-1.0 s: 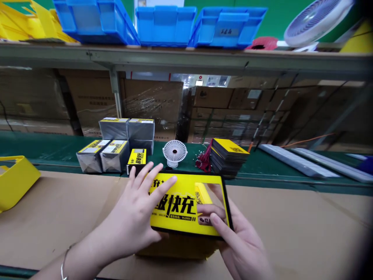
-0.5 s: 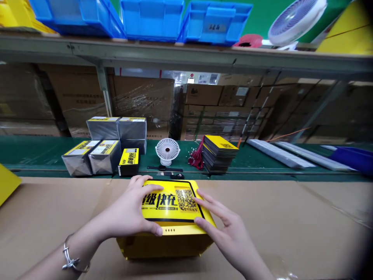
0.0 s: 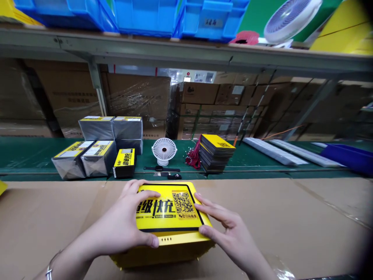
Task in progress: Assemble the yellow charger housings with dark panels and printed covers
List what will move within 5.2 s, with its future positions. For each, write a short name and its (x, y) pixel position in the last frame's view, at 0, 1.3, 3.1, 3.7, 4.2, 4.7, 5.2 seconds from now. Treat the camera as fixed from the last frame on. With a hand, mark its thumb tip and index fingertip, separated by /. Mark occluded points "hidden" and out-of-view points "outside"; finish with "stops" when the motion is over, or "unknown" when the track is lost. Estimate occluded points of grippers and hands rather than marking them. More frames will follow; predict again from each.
yellow charger housing: (163, 236) (150, 232) hidden (349, 176) (349, 176) hidden hidden
yellow printed cover with window: (167, 207) (153, 207) hidden hidden hidden hidden hidden
dark panel with yellow QR face: (218, 142) (218, 142) (218, 142) (218, 142) (216, 138) (188, 145) (146, 212)
left hand: (160, 243)/(158, 197) (136, 229)/(138, 192) (176, 220)/(174, 208) (168, 221)/(167, 213) unknown
right hand: (200, 226)/(195, 205) (175, 209)/(175, 182) unknown

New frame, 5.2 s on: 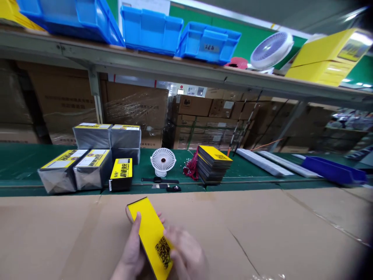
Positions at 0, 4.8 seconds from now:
dark panel with yellow QR face: (152, 236) (177, 231)
right hand: (168, 250)/(164, 229) (169, 239)/(171, 225)

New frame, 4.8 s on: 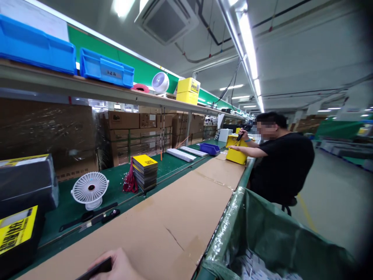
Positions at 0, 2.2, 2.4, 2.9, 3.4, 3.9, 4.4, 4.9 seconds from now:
dark panel with yellow QR face: (95, 270) (65, 247) (32, 270) (45, 269) outside outside outside outside
right hand: outside/(96, 264) (97, 234)/(97, 220) (71, 247)/(75, 238) (92, 241)/(91, 239) (64, 268)/(54, 238) (76, 262)/(78, 260) (79, 268)/(81, 258) (89, 254)/(89, 253)

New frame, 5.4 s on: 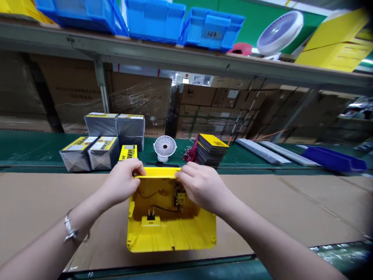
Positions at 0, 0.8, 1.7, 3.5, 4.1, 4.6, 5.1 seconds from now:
dark panel with yellow QR face: (164, 191) (168, 191) (169, 191) (181, 188) (181, 188) (181, 188) (183, 185)
yellow charger housing: (171, 210) (168, 204) (168, 204) (183, 205) (183, 205) (183, 205) (166, 207)
yellow printed cover with window: (128, 152) (128, 152) (129, 156) (141, 206) (142, 203) (181, 195) (168, 187)
left hand: (134, 181)/(143, 179) (151, 172)/(149, 174) (122, 165)/(125, 160) (123, 172)/(158, 166) (118, 170)/(150, 164) (145, 207)/(126, 167) (160, 209)/(160, 180)
right hand: (183, 179)/(180, 182) (178, 180)/(177, 172) (180, 178)/(177, 171) unknown

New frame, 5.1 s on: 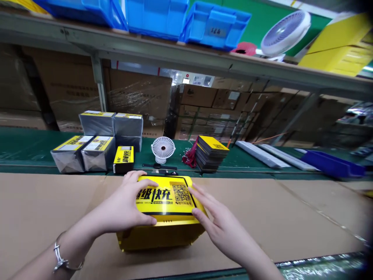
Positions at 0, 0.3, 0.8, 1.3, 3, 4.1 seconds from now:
dark panel with yellow QR face: (181, 194) (183, 193) (184, 194) (180, 191) (176, 176) hidden
yellow charger housing: (161, 219) (161, 218) (167, 218) (166, 215) (192, 197) (317, 190)
left hand: (155, 222)/(156, 187) (159, 218)/(158, 188) (162, 220)/(163, 187) (149, 208)/(145, 179) (164, 202)/(158, 190) (147, 185)/(143, 178)
right hand: (194, 208)/(192, 185) (198, 212)/(193, 193) (201, 216)/(195, 195) (183, 177)/(179, 173) (180, 233)/(181, 211) (211, 147)/(216, 141)

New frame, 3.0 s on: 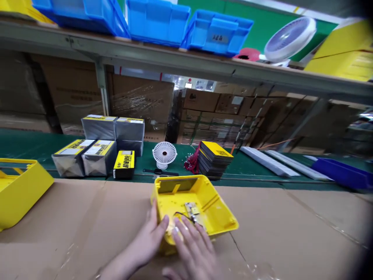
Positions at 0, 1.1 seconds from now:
yellow charger housing: (192, 210) (331, 206)
left hand: (163, 214)/(157, 199) (146, 192)/(143, 185)
right hand: (180, 251)/(180, 226) (214, 154)/(218, 148)

